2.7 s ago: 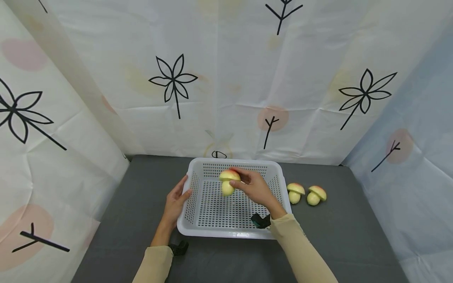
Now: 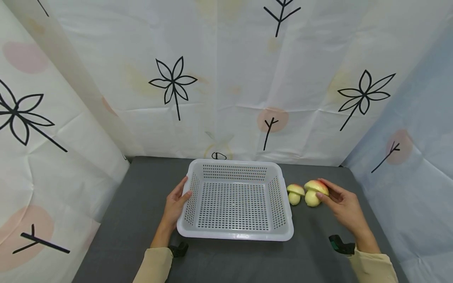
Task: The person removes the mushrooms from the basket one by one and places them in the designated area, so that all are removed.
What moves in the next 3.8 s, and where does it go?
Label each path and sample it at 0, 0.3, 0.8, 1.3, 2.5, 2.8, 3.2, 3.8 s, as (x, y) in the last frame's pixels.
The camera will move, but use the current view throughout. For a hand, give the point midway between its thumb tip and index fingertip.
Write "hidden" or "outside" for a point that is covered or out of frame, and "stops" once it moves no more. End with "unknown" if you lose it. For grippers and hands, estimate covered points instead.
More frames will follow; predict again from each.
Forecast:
yellow toy mushroom with red-tinged cap: (314, 192) (325, 191) (336, 192) (341, 197) stops
right hand: (319, 187) (330, 187) (342, 188) (346, 192) stops

